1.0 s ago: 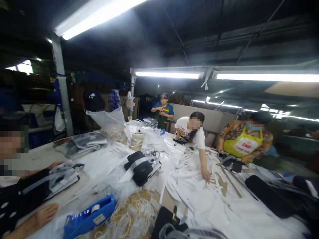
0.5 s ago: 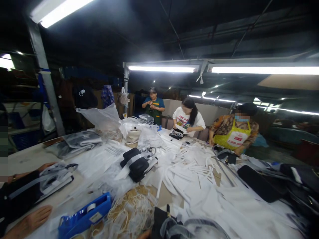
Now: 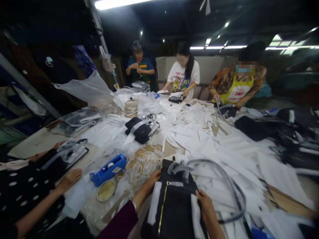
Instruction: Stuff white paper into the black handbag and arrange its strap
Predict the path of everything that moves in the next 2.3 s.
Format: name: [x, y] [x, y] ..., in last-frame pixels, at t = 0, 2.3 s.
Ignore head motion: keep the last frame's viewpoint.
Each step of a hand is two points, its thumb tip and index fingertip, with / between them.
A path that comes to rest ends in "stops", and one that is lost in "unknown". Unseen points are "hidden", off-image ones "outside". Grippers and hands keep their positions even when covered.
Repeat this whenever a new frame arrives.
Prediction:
right hand: [193, 190]/[192, 191] [194, 191]/[191, 180]

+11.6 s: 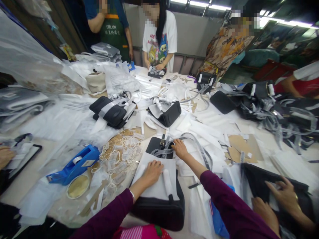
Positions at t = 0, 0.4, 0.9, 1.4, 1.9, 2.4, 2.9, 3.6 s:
plastic-wrapped bag strap: [193, 141] [188, 136] [192, 136] [212, 148] [219, 187] outside outside outside
left hand: [161, 171]/[164, 168] [164, 168]/[163, 157] [148, 144]/[148, 147] [129, 127]/[127, 123] [178, 149]/[182, 159] unknown
right hand: [175, 149]/[171, 149] [148, 133]/[148, 131] [173, 134]/[171, 127] [197, 140]/[195, 140] [183, 159]/[185, 160] [205, 219]/[194, 209] [185, 172]/[178, 164] [169, 184]/[169, 190]

